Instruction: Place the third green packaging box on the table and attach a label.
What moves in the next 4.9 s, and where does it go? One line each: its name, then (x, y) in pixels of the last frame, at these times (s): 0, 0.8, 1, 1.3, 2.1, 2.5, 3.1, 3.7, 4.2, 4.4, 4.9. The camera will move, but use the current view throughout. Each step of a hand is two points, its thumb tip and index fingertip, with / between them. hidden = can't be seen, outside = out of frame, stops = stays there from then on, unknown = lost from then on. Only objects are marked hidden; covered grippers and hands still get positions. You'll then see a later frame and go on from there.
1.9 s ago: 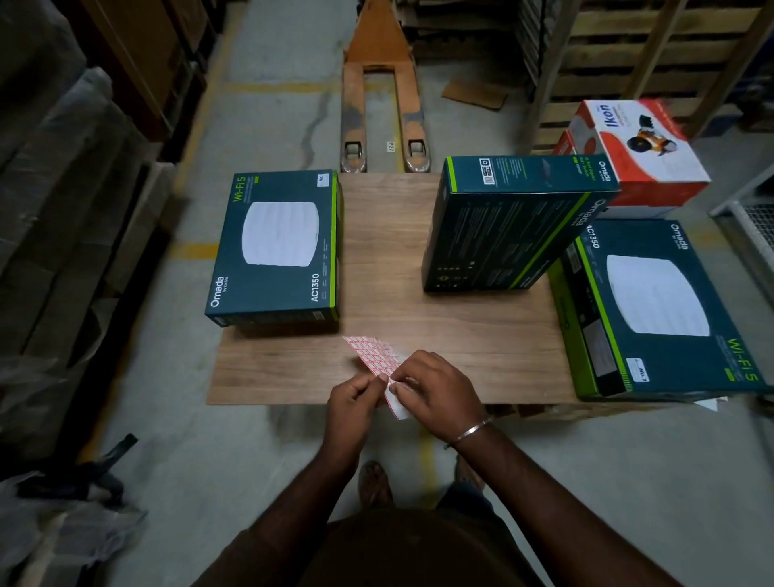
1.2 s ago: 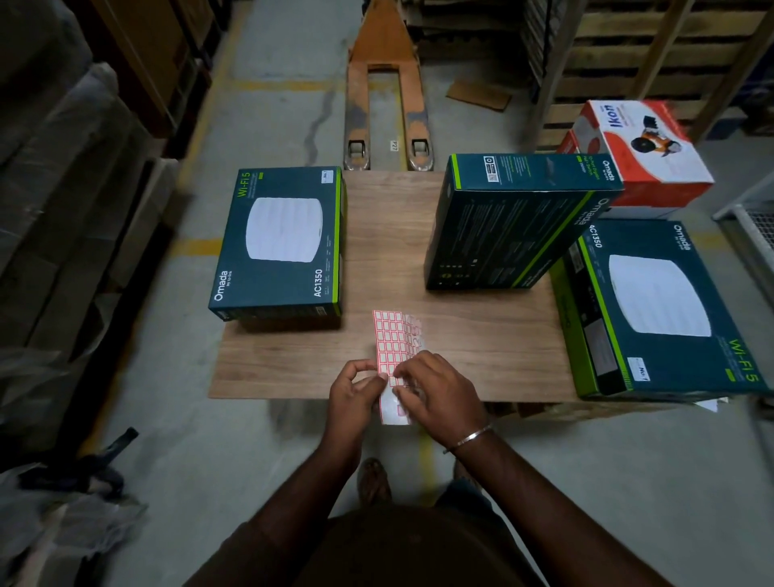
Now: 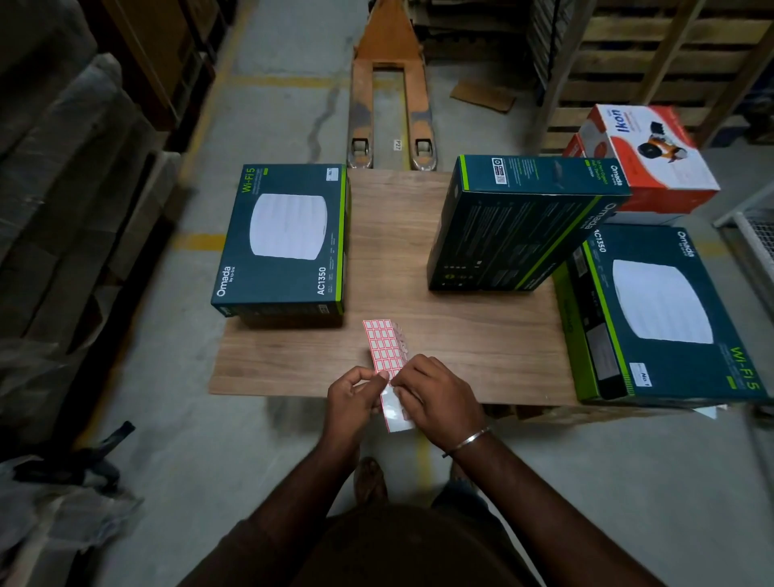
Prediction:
red and white label sheet: (388, 367) (385, 368) (385, 367) (387, 367) (387, 364) (395, 367) (398, 360) (425, 362) stops
small label sticker: hidden hidden hidden hidden hidden (411, 368) (421, 354) (463, 325) (538, 269) (563, 239) (569, 199)
left hand: (387, 375)/(389, 381) (385, 377)/(386, 380) (387, 378)/(388, 382) (387, 380)/(387, 385) (386, 376)/(387, 378) (383, 375)/(384, 377) (374, 366)/(367, 365) (430, 330)/(439, 329) (517, 223)/(532, 188) (511, 225)/(527, 174) (508, 228)/(522, 174)
right hand: (401, 387)/(400, 388) (395, 388)/(400, 385) (396, 390)/(402, 386) (399, 387)/(404, 388) (399, 384)/(405, 385) (416, 368)/(412, 371) (427, 360)/(423, 356) (464, 331)/(463, 327) (544, 269)/(540, 264) (564, 241)/(569, 217) (570, 200)/(570, 193)

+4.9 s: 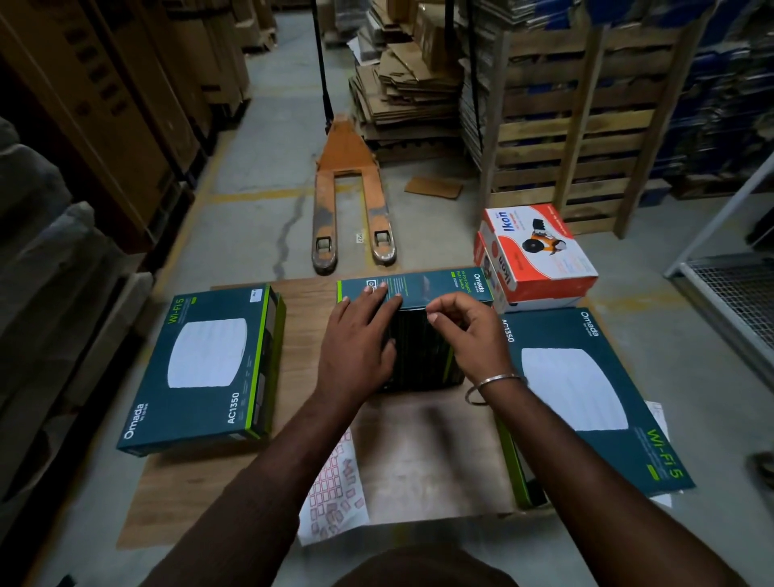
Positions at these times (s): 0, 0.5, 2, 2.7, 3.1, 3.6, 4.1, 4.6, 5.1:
small label sticker: (431, 316) (433, 301) (420, 295) (412, 293) (412, 290) (412, 289) (414, 290) hidden hidden
left hand: (388, 345)/(391, 295) (391, 320)/(395, 300) (400, 301)/(390, 283) (402, 296)/(389, 280) (410, 290)/(389, 278) (411, 286)/(389, 274) (411, 288)/(391, 278) (409, 293)/(390, 285) (407, 301)/(391, 285)
right hand: (433, 316)/(429, 311) (437, 300)/(433, 297) (421, 293)/(421, 291) (411, 286)/(411, 288) (412, 283)/(411, 290) (412, 282)/(409, 284) (415, 286)/(410, 286) (412, 290)/(414, 273) (409, 290)/(417, 267)

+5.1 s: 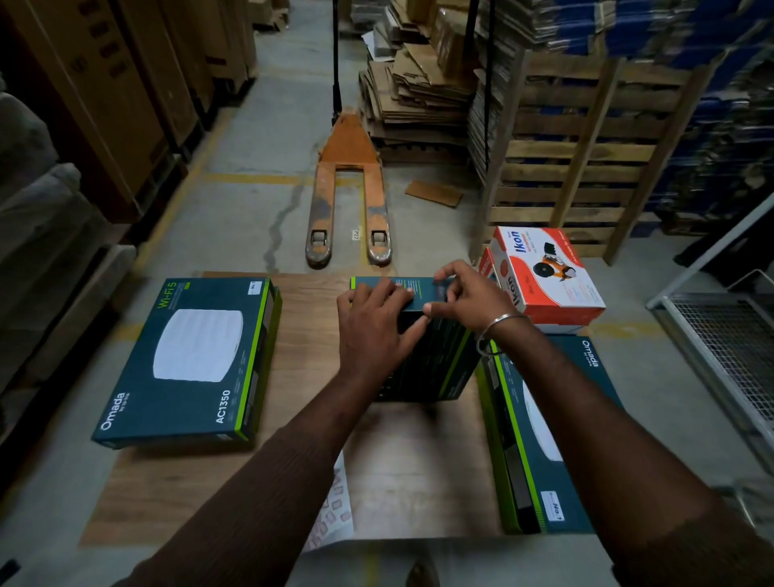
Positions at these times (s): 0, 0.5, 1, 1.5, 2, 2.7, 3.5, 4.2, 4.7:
left hand: (423, 317)/(407, 297) (425, 316)/(407, 298) (425, 322)/(405, 304) (427, 316)/(407, 303) (426, 320)/(406, 304) (427, 308)/(402, 267) (426, 314)/(404, 280) (427, 321)/(407, 288) (452, 323)/(445, 268)
right hand: (425, 305)/(435, 282) (423, 302)/(435, 280) (422, 309)/(437, 288) (429, 299)/(437, 286) (427, 306)/(437, 287) (428, 300)/(437, 263) (428, 307)/(427, 272) (425, 311)/(432, 278) (482, 308)/(484, 296)

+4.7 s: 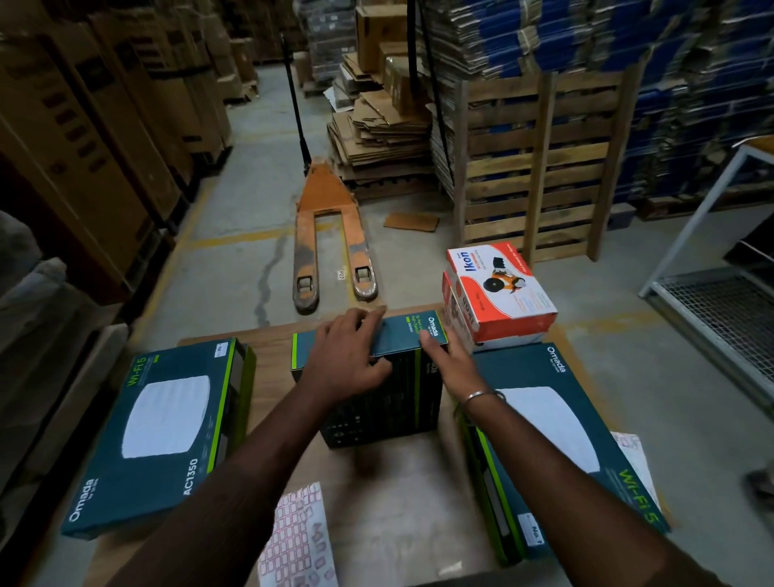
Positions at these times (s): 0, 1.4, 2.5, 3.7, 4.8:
red and white label sheet: (299, 540) (299, 540) (299, 540) (299, 540) (281, 559)
green Omada Wi-Fi box: (376, 378) (364, 380) (374, 358) (366, 371) (369, 368)
left hand: (388, 357)/(379, 304) (308, 401)/(299, 357) (364, 340)/(353, 298) (311, 373)/(296, 327) outside
right hand: (420, 336)/(424, 323) (419, 346)/(437, 331) (453, 327)/(442, 333) (425, 320)/(430, 304) outside

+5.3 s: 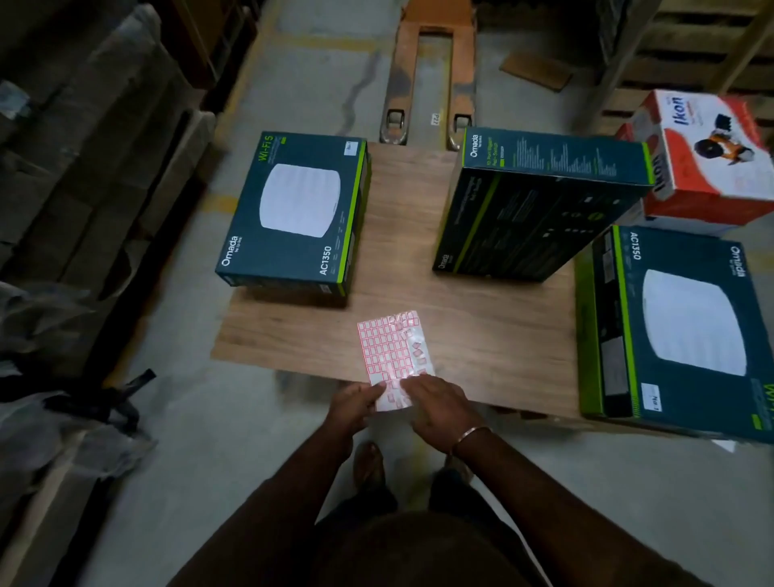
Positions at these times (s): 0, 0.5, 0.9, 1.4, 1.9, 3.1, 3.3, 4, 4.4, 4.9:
small label sticker: hidden hidden hidden hidden hidden hidden hidden hidden (400, 385) (423, 370)
left hand: (384, 387)/(383, 394) (388, 399)/(390, 388) (388, 391)/(379, 378) (389, 392)/(376, 374) (386, 389)/(370, 370) (387, 391)/(373, 369) (389, 389)/(371, 368) (387, 394)/(376, 371) (386, 400)/(383, 364) (388, 382)/(386, 346)
right hand: (414, 415)/(406, 380) (406, 397)/(400, 389) (398, 393)/(398, 389) (401, 395)/(408, 396) (398, 392)/(401, 391) (400, 394)/(401, 394) (393, 396)/(402, 396) (402, 392)/(406, 394) (403, 384)/(407, 388) (434, 372)/(423, 369)

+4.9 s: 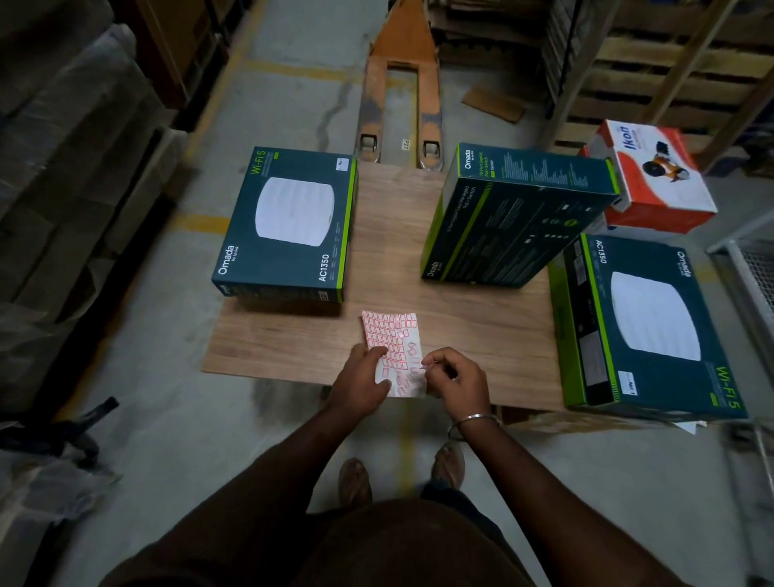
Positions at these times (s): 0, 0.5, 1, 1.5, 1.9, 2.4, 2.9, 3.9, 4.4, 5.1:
red and white label sheet: (394, 352) (400, 349) (416, 352) stops
small label sticker: (423, 368) (433, 361) (475, 316) (534, 274) (579, 236) (580, 198) (576, 174) (559, 178) (549, 186) (545, 190)
left hand: (388, 384)/(383, 350) (398, 379)/(394, 352) (462, 283)/(470, 257) (531, 200)/(542, 127) (528, 192)/(531, 147) (528, 189)/(529, 149) (530, 192)/(529, 153) (533, 190)/(529, 144) (543, 184)/(529, 147) (544, 185)/(526, 156)
right hand: (434, 370)/(424, 367) (445, 363)/(436, 361) (475, 318)/(474, 306) (536, 275)/(533, 269) (582, 238)/(579, 233) (586, 195)/(586, 179) (581, 172)/(578, 172) (556, 178)/(561, 173) (552, 182)/(552, 181) (549, 186)/(549, 184)

